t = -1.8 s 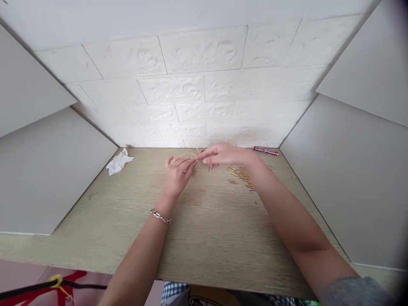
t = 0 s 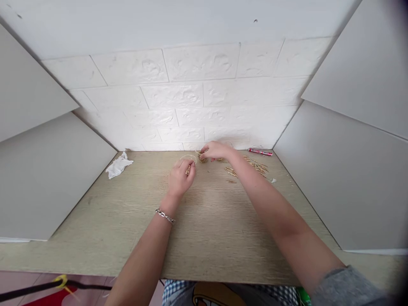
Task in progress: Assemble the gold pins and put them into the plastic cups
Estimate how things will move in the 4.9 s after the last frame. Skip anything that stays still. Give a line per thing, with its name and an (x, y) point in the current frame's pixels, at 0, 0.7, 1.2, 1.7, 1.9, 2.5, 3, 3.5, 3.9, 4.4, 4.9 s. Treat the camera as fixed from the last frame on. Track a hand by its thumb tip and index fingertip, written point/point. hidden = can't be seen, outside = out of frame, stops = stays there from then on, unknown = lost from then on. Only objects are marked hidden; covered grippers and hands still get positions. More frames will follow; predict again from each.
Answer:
small gold pin: (188, 170) (212, 173) (217, 177) (215, 175) (215, 175) (213, 173) (216, 174) stops
small gold pin insert: (201, 154) (219, 172) (220, 175) (218, 174) (217, 174) hidden hidden hidden hidden hidden hidden
left hand: (193, 165)/(195, 164) (212, 169)/(215, 172) (219, 177)/(222, 177) (217, 174)/(220, 176) stops
right hand: (203, 159)/(204, 159) (219, 172)/(217, 172) (221, 174)/(220, 175) (222, 173)/(219, 174) (222, 174)/(219, 173) (218, 177)/(214, 173) (218, 175)/(216, 171) (216, 177)/(214, 175) (222, 173)/(220, 173) stops

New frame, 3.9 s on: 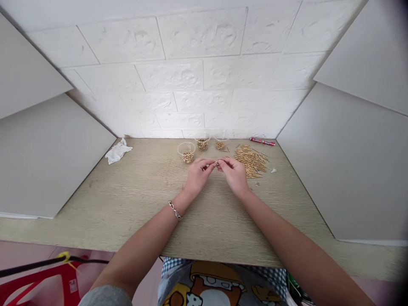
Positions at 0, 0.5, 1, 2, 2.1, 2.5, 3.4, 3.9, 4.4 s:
right hand: (219, 161)/(217, 161) (219, 162)/(216, 162) (218, 162)/(216, 162) (218, 164)/(215, 164) (218, 164)/(215, 165) (217, 164)/(214, 165) (217, 166)/(215, 167) (218, 165)/(215, 166) (223, 157)/(225, 170)

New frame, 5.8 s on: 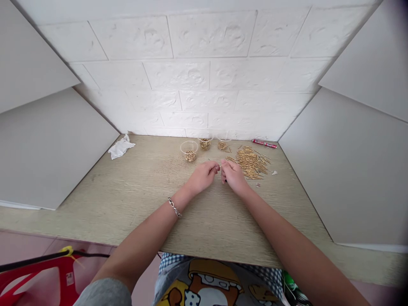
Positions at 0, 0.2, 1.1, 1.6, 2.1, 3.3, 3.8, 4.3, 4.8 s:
left hand: (217, 168)/(219, 174) (216, 169)/(219, 173) (216, 169)/(219, 173) (217, 167)/(220, 172) (216, 163)/(219, 167) (215, 166)/(219, 168) (208, 163)/(210, 172) stops
right hand: (221, 160)/(223, 172) (221, 161)/(222, 173) (220, 162)/(220, 174) (223, 160)/(223, 172) (223, 160)/(222, 170) (216, 167)/(214, 167) (218, 166)/(217, 169) (215, 169)/(215, 172) (215, 168)/(214, 172)

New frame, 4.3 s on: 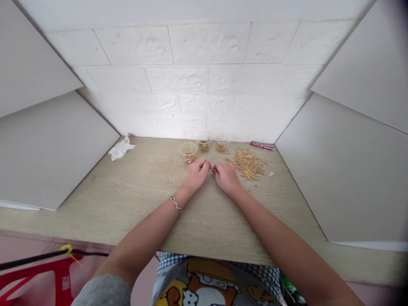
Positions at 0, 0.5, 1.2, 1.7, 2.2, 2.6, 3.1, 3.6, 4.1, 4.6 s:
left hand: (207, 163)/(210, 170) (209, 164)/(211, 172) (210, 167)/(214, 171) (216, 172)/(217, 167) (213, 169)/(213, 157) (209, 166)/(211, 153) (211, 166)/(213, 158) (214, 168)/(216, 167) stops
right hand: (214, 170)/(213, 173) (214, 169)/(213, 173) (216, 168)/(215, 173) (217, 167)/(217, 173) (216, 166)/(213, 165) (224, 162)/(224, 158) (229, 161)/(226, 158) (220, 141)/(218, 134) (215, 152)/(219, 151) (216, 154)/(219, 152)

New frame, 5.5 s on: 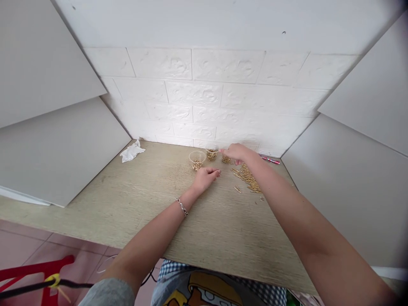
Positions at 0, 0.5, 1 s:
right hand: (217, 151)/(228, 156) (223, 141)/(229, 156) (233, 148)/(229, 150)

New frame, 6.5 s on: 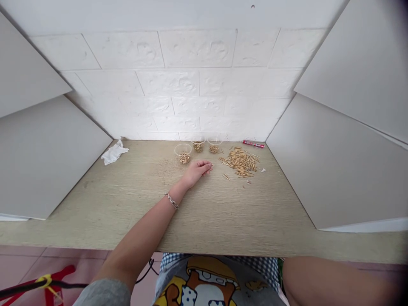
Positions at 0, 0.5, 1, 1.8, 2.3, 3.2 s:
left hand: (213, 165)/(212, 168) (212, 164)/(211, 165) (212, 163)/(212, 164) (211, 163)/(211, 165) (212, 165)/(211, 163) (208, 165)/(210, 157)

